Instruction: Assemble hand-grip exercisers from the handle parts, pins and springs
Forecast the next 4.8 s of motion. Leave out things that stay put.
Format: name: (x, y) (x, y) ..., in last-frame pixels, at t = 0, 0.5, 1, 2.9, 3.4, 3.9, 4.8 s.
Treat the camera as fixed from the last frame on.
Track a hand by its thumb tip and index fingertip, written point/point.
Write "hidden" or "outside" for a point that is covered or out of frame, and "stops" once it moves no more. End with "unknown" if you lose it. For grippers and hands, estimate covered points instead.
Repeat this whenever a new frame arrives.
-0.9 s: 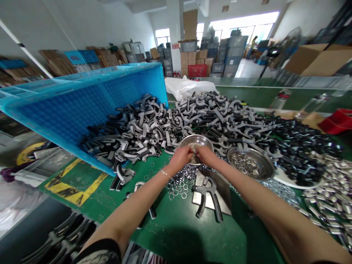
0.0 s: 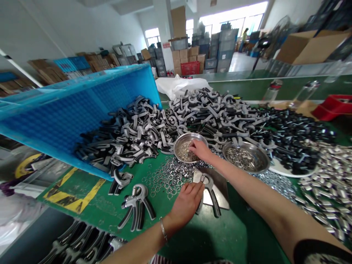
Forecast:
claw hammer with wooden handle: hidden hidden (261, 213) (238, 197) (240, 198) (241, 199) (249, 214)
left hand: (198, 196)/(205, 187) (184, 154)/(185, 156) (194, 157)/(194, 157) (200, 173)/(201, 174) (203, 172)/(202, 175) (203, 176)/(202, 172) (201, 189)/(198, 186)
right hand: (188, 148)/(189, 147) (217, 186)/(219, 189) (205, 185)/(206, 188) (240, 201)/(238, 216) unknown

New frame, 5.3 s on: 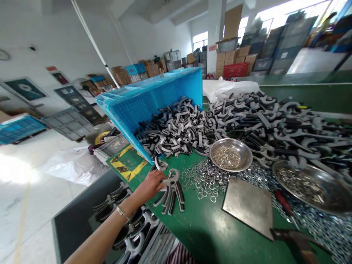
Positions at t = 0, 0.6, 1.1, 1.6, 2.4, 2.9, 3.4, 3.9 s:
short gray and black handle part: (160, 164) (163, 152) (248, 214) (253, 195) (253, 204) (253, 211) (240, 226) (238, 210)
silver coil spring: hidden hidden hidden hidden hidden (284, 225) (253, 231) (268, 227)
left hand: (167, 181)/(166, 177) (169, 158)/(167, 155) (237, 209)/(244, 207) (246, 192)/(250, 191) (262, 179)/(263, 181) (265, 215)/(260, 214) (243, 231)/(243, 234) (237, 219)/(244, 204)

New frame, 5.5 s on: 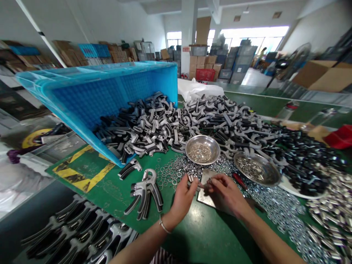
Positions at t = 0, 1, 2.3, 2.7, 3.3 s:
short gray and black handle part: (192, 182) (207, 193) hidden hidden (210, 194)
silver coil spring: (203, 186) (216, 194) hidden hidden (227, 207)
left hand: (197, 178)/(198, 183) (217, 182)/(214, 187) unknown
right hand: (213, 179)/(209, 181) (248, 200)/(241, 189) unknown

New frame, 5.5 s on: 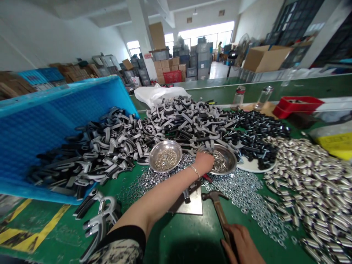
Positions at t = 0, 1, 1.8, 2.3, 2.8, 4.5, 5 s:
claw hammer with wooden handle: hidden (224, 225) (214, 194) (216, 196) (226, 213) stops
short gray and black handle part: (184, 195) (185, 194) (185, 192) (185, 195) (181, 193) (178, 235) (188, 205)
silver coil spring: hidden (192, 187) (192, 188) (192, 196) (195, 190) (193, 220) (187, 189)
hooked gray and black handle part: hidden hidden hidden hidden hidden (177, 226) (177, 184)
left hand: (215, 165)/(211, 164) (194, 174)/(193, 176) (191, 201)/(185, 176) (192, 201)/(185, 171) (187, 144)/(190, 145) (181, 241)/(180, 214) (188, 200)/(182, 189)

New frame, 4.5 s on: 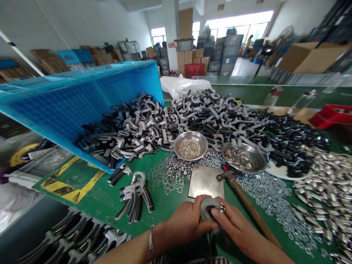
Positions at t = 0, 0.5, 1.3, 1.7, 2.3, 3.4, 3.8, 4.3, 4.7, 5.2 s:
claw hammer with wooden handle: (245, 200) (245, 200) (245, 200) (245, 200) hidden (231, 190) (253, 221) (253, 221) hidden hidden
short gray and black handle part: (202, 219) (209, 195) (206, 189) (205, 190) (206, 192) (209, 192) (204, 191) (202, 188) stops
silver coil spring: (222, 208) (210, 180) (213, 180) (214, 180) (213, 182) (208, 178) stops
hooked gray and black handle part: (210, 209) (204, 174) (207, 173) (208, 172) (208, 172) (205, 176) (219, 188) (214, 192) stops
red-handled screwdriver: (226, 169) (226, 169) (226, 169) (226, 169) (226, 169) (226, 169) (226, 169) (237, 177) (227, 168) (224, 168)
left hand: (214, 223)/(209, 201) (215, 190)/(206, 179) (239, 154)/(239, 154) (210, 174)/(208, 176) (209, 180)/(207, 181) (208, 191)/(203, 166) (205, 179)/(203, 167) (206, 189)/(203, 181) stops
right hand: (213, 210)/(209, 212) (224, 170)/(222, 169) (248, 151)/(246, 151) (228, 174)/(228, 178) (216, 175)/(219, 177) (228, 191)/(229, 198) (245, 186)/(247, 191) (236, 179)/(238, 176) (222, 165)/(221, 169) (219, 165)/(218, 170)

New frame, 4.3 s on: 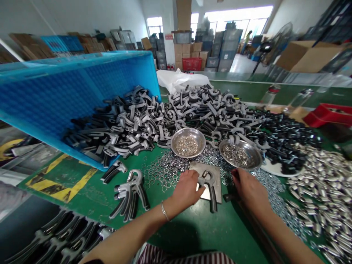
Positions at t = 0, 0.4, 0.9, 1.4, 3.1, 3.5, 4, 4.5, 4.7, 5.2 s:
red-handled screwdriver: (235, 174) (222, 163) (219, 162) (209, 157) hidden (206, 161) stops
right hand: (234, 175)/(235, 172) (220, 162)/(219, 166) (218, 162)/(216, 167) (208, 158)/(210, 164) (196, 144)/(196, 146) (215, 182)/(214, 184) (219, 183)/(217, 186) (209, 179)/(206, 180) (208, 179)/(206, 180) (217, 187)/(205, 181)

